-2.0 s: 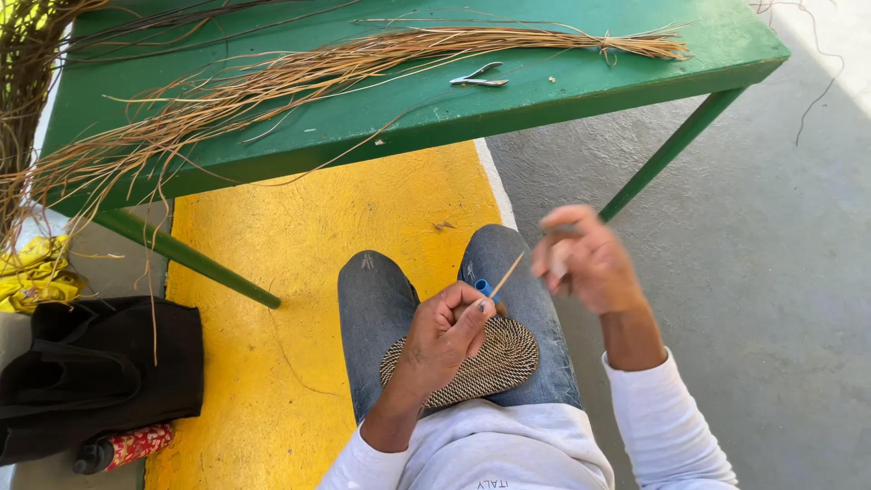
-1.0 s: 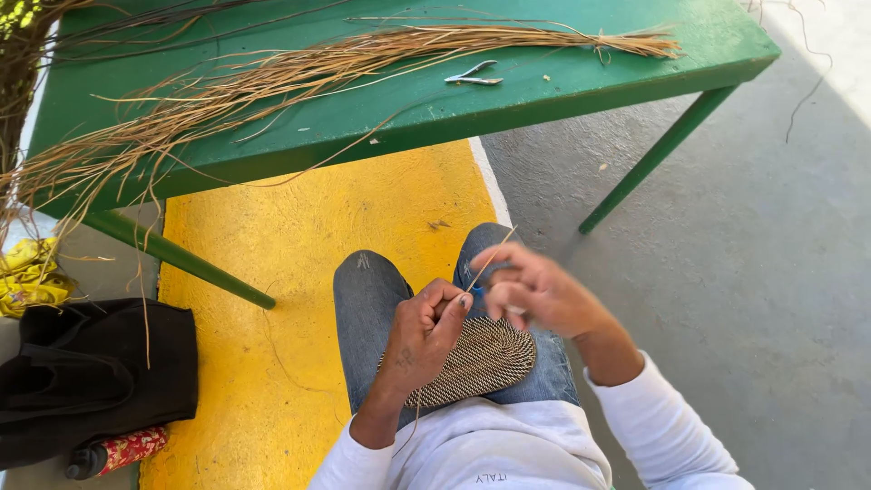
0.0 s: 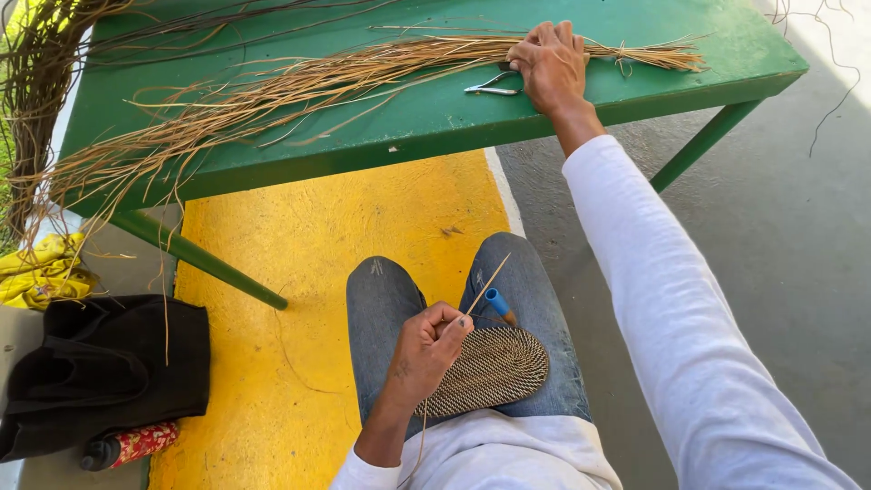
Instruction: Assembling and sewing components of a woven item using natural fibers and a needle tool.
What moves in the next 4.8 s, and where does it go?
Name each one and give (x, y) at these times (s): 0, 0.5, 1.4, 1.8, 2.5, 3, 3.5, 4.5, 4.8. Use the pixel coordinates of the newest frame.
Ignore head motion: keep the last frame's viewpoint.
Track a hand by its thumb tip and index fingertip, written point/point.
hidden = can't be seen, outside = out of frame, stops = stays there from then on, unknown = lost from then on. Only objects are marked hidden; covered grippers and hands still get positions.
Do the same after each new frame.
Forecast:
wooden-handled knife with white tape: (517, 64) (536, 72) (576, 92) stops
blue-handled awl: (501, 306) (501, 306) (501, 306) (506, 329) (519, 332) (533, 348) (553, 421) (460, 84) (460, 84)
oval woven mat: (472, 370) (472, 370) (472, 370) (471, 381) (466, 311) (472, 324) (471, 316) (464, 323) (465, 324)
single tan fiber strand: (485, 289) (472, 281) (501, 259) (539, 257) (534, 261) (541, 263) (507, 314) (479, 29) (493, 56)
left hand: (467, 320)/(469, 331) (456, 313)/(458, 325) (477, 298)/(473, 284) (506, 334)/(498, 331) (509, 286)/(510, 277) (526, 308)/(524, 300) (521, 293)/(516, 290) stops
right hand: (511, 61)/(509, 58) (545, 77)/(547, 59) (515, 237)/(511, 244) (546, 265)/(538, 271) (543, 299)/(536, 295) (541, 315)/(532, 313) (539, 391)/(536, 386) (490, 42)/(496, 39) (491, 95)/(492, 96)

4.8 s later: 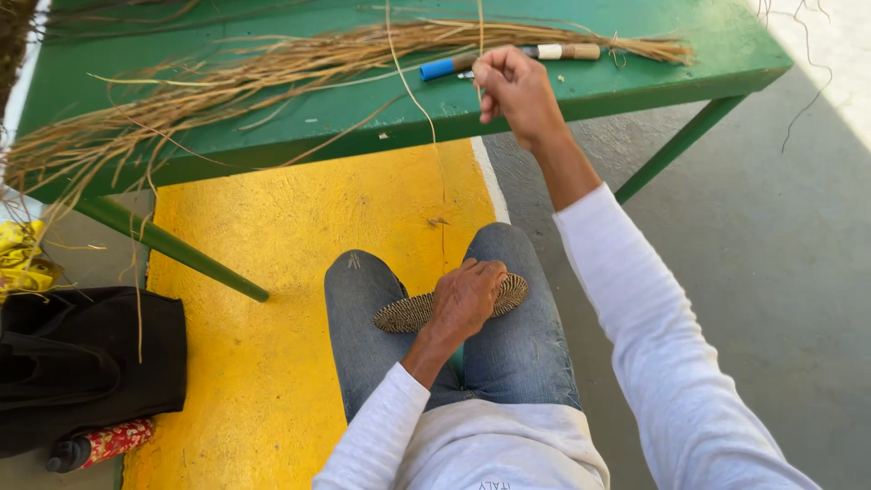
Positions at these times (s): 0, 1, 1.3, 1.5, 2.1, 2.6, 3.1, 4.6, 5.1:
single tan fiber strand: (480, 27) (536, 229) (542, 224) (540, 223) (540, 227) (542, 226) (532, 227) (529, 244) (523, 241)
right hand: (477, 69)/(479, 70) (522, 257)/(519, 255) (526, 254)/(522, 253) (523, 257)/(519, 258) (522, 259)/(519, 260) (526, 259)/(523, 256) (520, 268)/(512, 269) (507, 279)/(511, 269) (551, 280)/(561, 266)

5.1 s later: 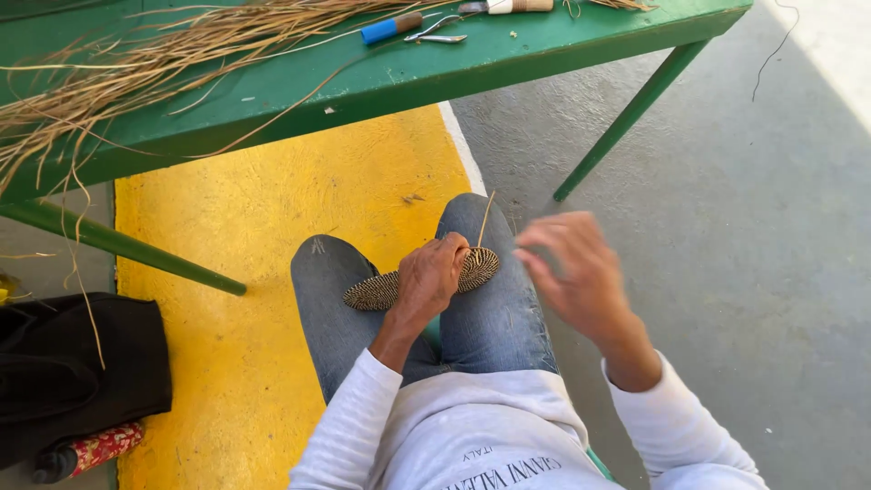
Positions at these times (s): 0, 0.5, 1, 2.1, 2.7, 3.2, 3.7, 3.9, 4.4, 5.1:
single tan fiber strand: (486, 218) (480, 222) (554, 252) (546, 242) (558, 211) (605, 219) (571, 121) (637, 233) (658, 253) (617, 288)
right hand: (517, 256)/(526, 241) (515, 273)/(514, 268) (549, 223)/(530, 203) (485, 227)/(478, 230) (500, 250)/(499, 241) (556, 281)/(551, 248) (566, 300)/(546, 288) (560, 253)/(543, 226) (544, 284)/(537, 283) (501, 259)/(499, 248)

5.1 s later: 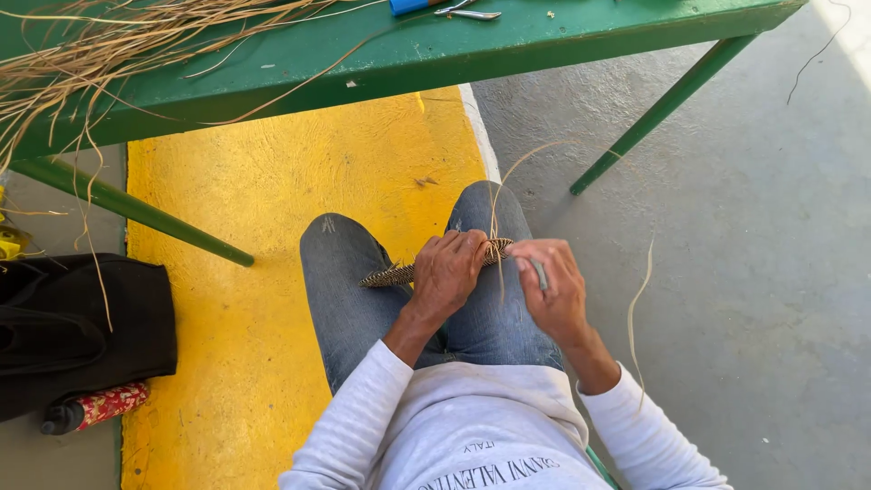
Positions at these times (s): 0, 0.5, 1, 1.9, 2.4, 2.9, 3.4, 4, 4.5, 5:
single tan fiber strand: (637, 297) (644, 260) (610, 235) (570, 176) (578, 184) (601, 189) (595, 184) (579, 191) (566, 146) (624, 211)
left hand: (488, 246)/(481, 244) (482, 249)/(482, 242) (475, 244)/(475, 238) (479, 253)/(476, 233) (474, 254)/(477, 245) (476, 260)/(476, 248) (480, 259)/(476, 251) (482, 264)/(477, 255) (475, 248)/(476, 241) (476, 246)/(474, 237)
right hand: (519, 261)/(517, 250) (514, 211)/(515, 208) (485, 253)/(488, 240) (499, 233)/(488, 208) (493, 226)/(491, 227) (493, 225)/(489, 232) (488, 236)/(484, 244) (486, 249)/(482, 252) (483, 263)/(487, 245) (498, 274)/(501, 231)

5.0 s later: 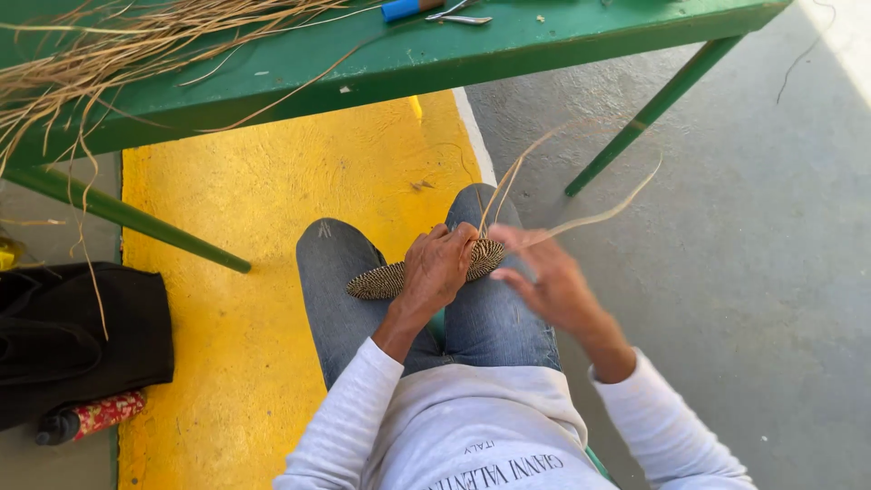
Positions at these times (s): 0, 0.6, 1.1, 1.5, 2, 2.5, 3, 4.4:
single tan fiber strand: (619, 207) (653, 203) (583, 221) (660, 198) (631, 171) (596, 252) (707, 296) (716, 316)
left hand: (473, 243)/(471, 235) (472, 245)/(477, 225) (473, 245)/(484, 211) (476, 257)/(490, 232) (471, 246)/(481, 234) (468, 255)/(482, 230) (476, 278)/(477, 267) (474, 261)/(469, 257)
right hand: (495, 271)/(497, 229) (555, 257)/(557, 213) (483, 258)/(483, 247) (523, 243)/(524, 239) (495, 239)/(502, 217) (482, 222)/(480, 218) (497, 232)/(491, 204) (484, 247)/(485, 239)

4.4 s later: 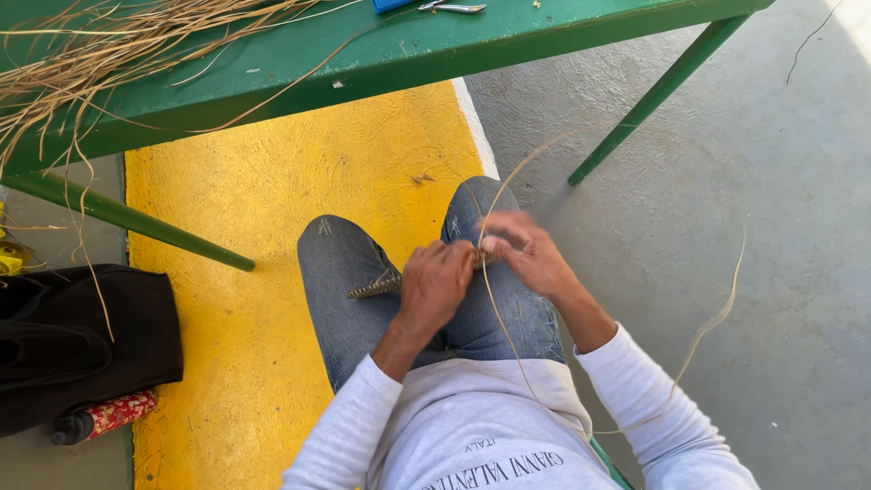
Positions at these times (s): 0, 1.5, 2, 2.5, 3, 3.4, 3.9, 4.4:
single tan fiber strand: (721, 310) (606, 147) (589, 185) (556, 137) (642, 191) (613, 200) (607, 214) (645, 209)
left hand: (474, 257)/(469, 254) (466, 230)/(463, 225) (466, 234)/(464, 229) (470, 236)/(466, 230) (462, 231)/(460, 226) stops
right hand: (485, 243)/(486, 235) (476, 247)/(478, 236) (476, 235)/(477, 225) (478, 240)/(479, 228) (471, 252)/(473, 237) (473, 238)/(474, 227) (468, 288)/(469, 279) (472, 235)/(468, 226)

